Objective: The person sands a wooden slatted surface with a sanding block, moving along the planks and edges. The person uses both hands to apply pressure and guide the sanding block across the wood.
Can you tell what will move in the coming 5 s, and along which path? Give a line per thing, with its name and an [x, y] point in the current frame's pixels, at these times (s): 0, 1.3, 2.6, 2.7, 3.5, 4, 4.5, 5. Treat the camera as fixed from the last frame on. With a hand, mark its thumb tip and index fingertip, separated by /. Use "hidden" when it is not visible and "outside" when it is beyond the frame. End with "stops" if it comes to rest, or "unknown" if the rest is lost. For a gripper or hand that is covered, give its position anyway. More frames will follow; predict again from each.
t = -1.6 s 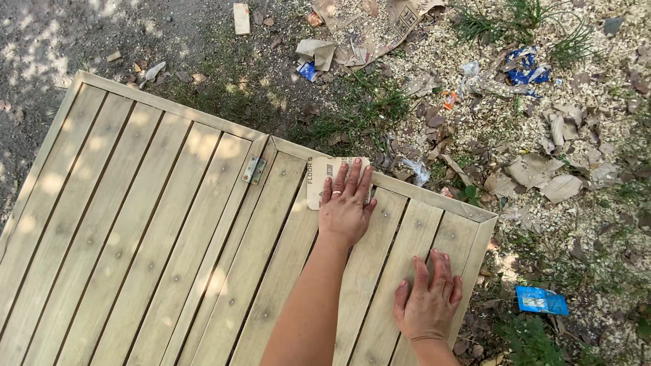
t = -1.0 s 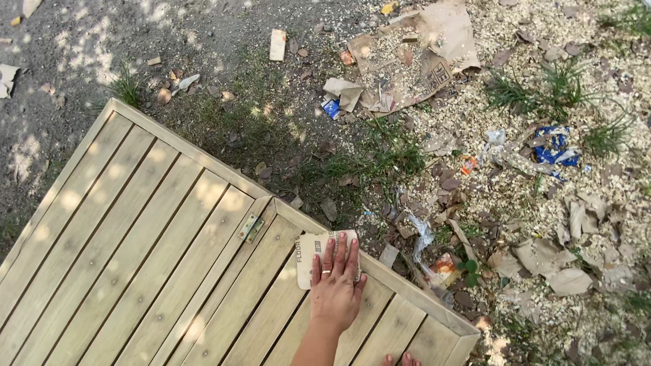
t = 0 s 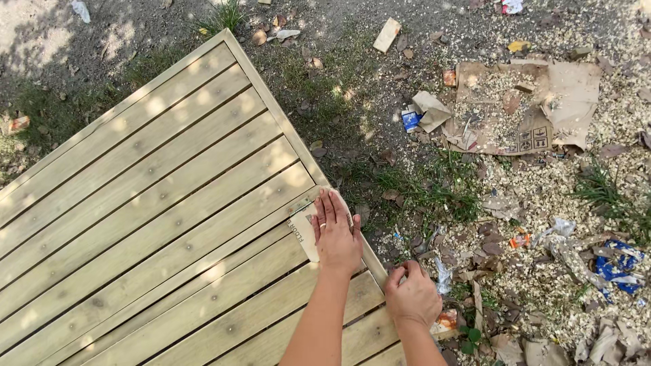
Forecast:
sandpaper sheet: [317, 226] [384, 236] [369, 205] [365, 204] [378, 183] [369, 194] [368, 185] [381, 217]
left hand: [358, 216]/[330, 190] [364, 216]/[346, 208] [305, 229]/[277, 214] [307, 229]/[279, 214] [306, 228]/[278, 211] [306, 230]/[279, 215] [304, 232]/[278, 216] [297, 227]/[269, 210]
right hand: [401, 269]/[405, 267] [384, 204]/[357, 202] [359, 232]/[333, 205] [352, 229]/[328, 202] [378, 197]/[360, 174] [366, 229]/[346, 203] [369, 224]/[352, 196] [377, 249]/[359, 223]

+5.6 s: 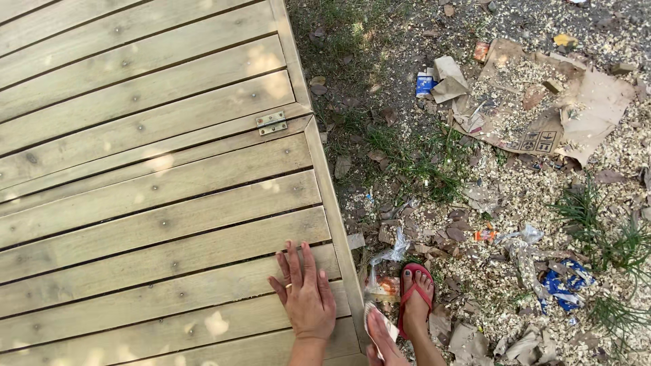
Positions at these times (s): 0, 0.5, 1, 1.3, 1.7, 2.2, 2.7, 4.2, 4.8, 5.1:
sandpaper sheet: [380, 327] [367, 317] [370, 351] [379, 358] outside [366, 334] [370, 322] outside [367, 362] outside
left hand: [316, 257]/[297, 228] [330, 273]/[314, 245] [332, 289]/[310, 263] [331, 291]/[313, 266] [329, 293]/[312, 268] [333, 297]/[314, 270] [337, 292]/[320, 265] [335, 298]/[318, 271] [331, 302]/[313, 274] [332, 301]/[313, 274]
right hand: [371, 301]/[372, 272] [360, 305]/[353, 283] [369, 336]/[363, 313] [402, 307]/[399, 294] [432, 283]/[441, 282] [432, 290]/[448, 281] [429, 288]/[440, 285] [431, 280]/[445, 280] [436, 284]/[447, 281] [435, 284]/[448, 286]

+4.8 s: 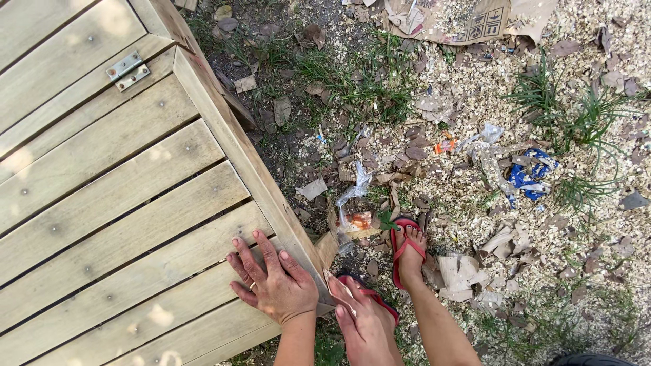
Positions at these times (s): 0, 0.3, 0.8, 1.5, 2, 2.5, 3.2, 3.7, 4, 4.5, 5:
sandpaper sheet: [337, 295] [342, 308] [333, 278] [359, 289] [332, 259] [325, 249] [312, 224] [316, 235] [313, 218] [331, 224] [330, 229]
left hand: [281, 249]/[254, 226] [280, 249]/[254, 226] [281, 249]/[255, 226] [289, 243]/[263, 219] [290, 242]/[264, 219] [291, 246]/[266, 224] [292, 248]/[267, 226] [290, 246]/[263, 224] [294, 242]/[268, 220] [252, 183]/[217, 152] [263, 195]/[233, 163]
right hand: [392, 202]/[405, 196] [391, 202]/[407, 201] [392, 202]/[408, 199] [370, 223]/[373, 216] [335, 272]/[325, 252] [332, 275]/[325, 253] [325, 263]/[318, 242] [320, 250]/[312, 230] [314, 229]/[309, 211] [314, 211]/[308, 207] [317, 216]/[314, 203]

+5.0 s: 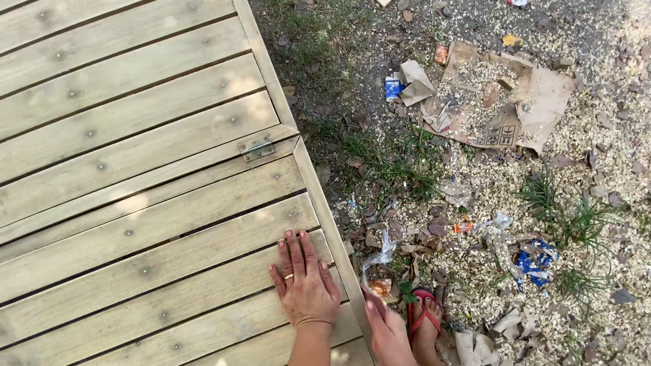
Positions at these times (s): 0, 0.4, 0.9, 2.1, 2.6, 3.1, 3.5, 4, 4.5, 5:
sandpaper sheet: [372, 299] [371, 323] [362, 324] [327, 244] [330, 245] [341, 278] [339, 276] [336, 297] [321, 244] [309, 189]
left hand: [322, 262]/[301, 231] [318, 275]/[303, 243] [312, 282]/[298, 249] [304, 282]/[299, 250] [308, 277]/[302, 245] [307, 277]/[300, 245] [304, 278]/[298, 246] [304, 279]/[296, 248] [306, 279]/[297, 248] [312, 278]/[303, 246]
right hand: [363, 285]/[356, 272] [364, 311]/[361, 288] [412, 293]/[415, 276] [328, 251]/[318, 244] [332, 253]/[321, 245] [341, 289]/[332, 278] [340, 285]/[332, 283] [416, 283]/[426, 284] [332, 268]/[328, 250] [312, 211]/[305, 198]

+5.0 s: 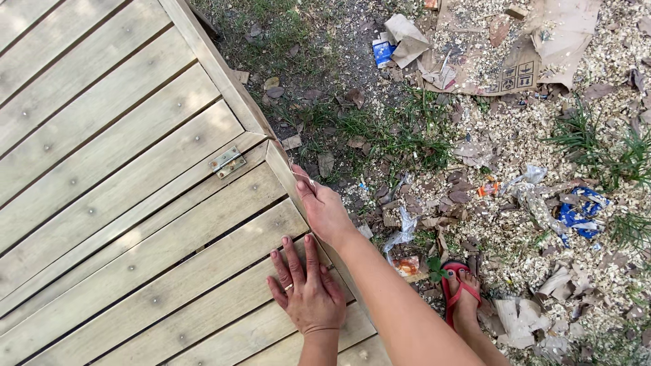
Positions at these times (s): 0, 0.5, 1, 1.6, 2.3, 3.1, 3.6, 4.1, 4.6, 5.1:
sandpaper sheet: [302, 178] [313, 177] [307, 185] [305, 195] [303, 186] [305, 187] [320, 212] [324, 217] [334, 241] [352, 277]
left hand: [323, 269]/[308, 239] [271, 176]/[245, 151] [273, 190]/[245, 163] [274, 203]/[248, 179] [277, 207]/[250, 182] [274, 205]/[247, 180] [272, 203]/[244, 176] stops
right hand: [308, 201]/[302, 188] [310, 190]/[307, 177] [312, 204]/[307, 191] [302, 199]/[297, 182] [306, 197]/[298, 192] [314, 205]/[302, 202] [318, 211]/[309, 207] [315, 209]/[305, 202] [331, 236]/[321, 225] [398, 206]/[406, 204]

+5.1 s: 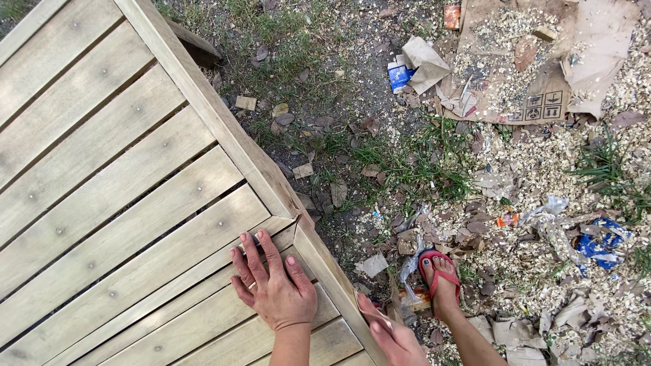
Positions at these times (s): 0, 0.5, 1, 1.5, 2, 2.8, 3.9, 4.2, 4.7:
sandpaper sheet: [371, 315] [377, 314] [386, 336] [379, 330] [369, 313] [364, 299] [392, 329] [346, 259] outside
left hand: [288, 257]/[260, 231] [291, 254]/[261, 228] [289, 255]/[260, 228] [287, 258]/[258, 231] [289, 256]/[258, 229] [290, 251]/[260, 225] [287, 238]/[258, 211] [286, 239]/[251, 214] [369, 365]/[338, 346]
right hand: [417, 244]/[424, 237] [416, 251]/[422, 237] [417, 247]/[429, 239] [358, 306]/[347, 286] [365, 308]/[355, 290] [391, 254]/[396, 244] [393, 253]/[398, 241] [341, 261]/[333, 238] [424, 293]/[425, 270]

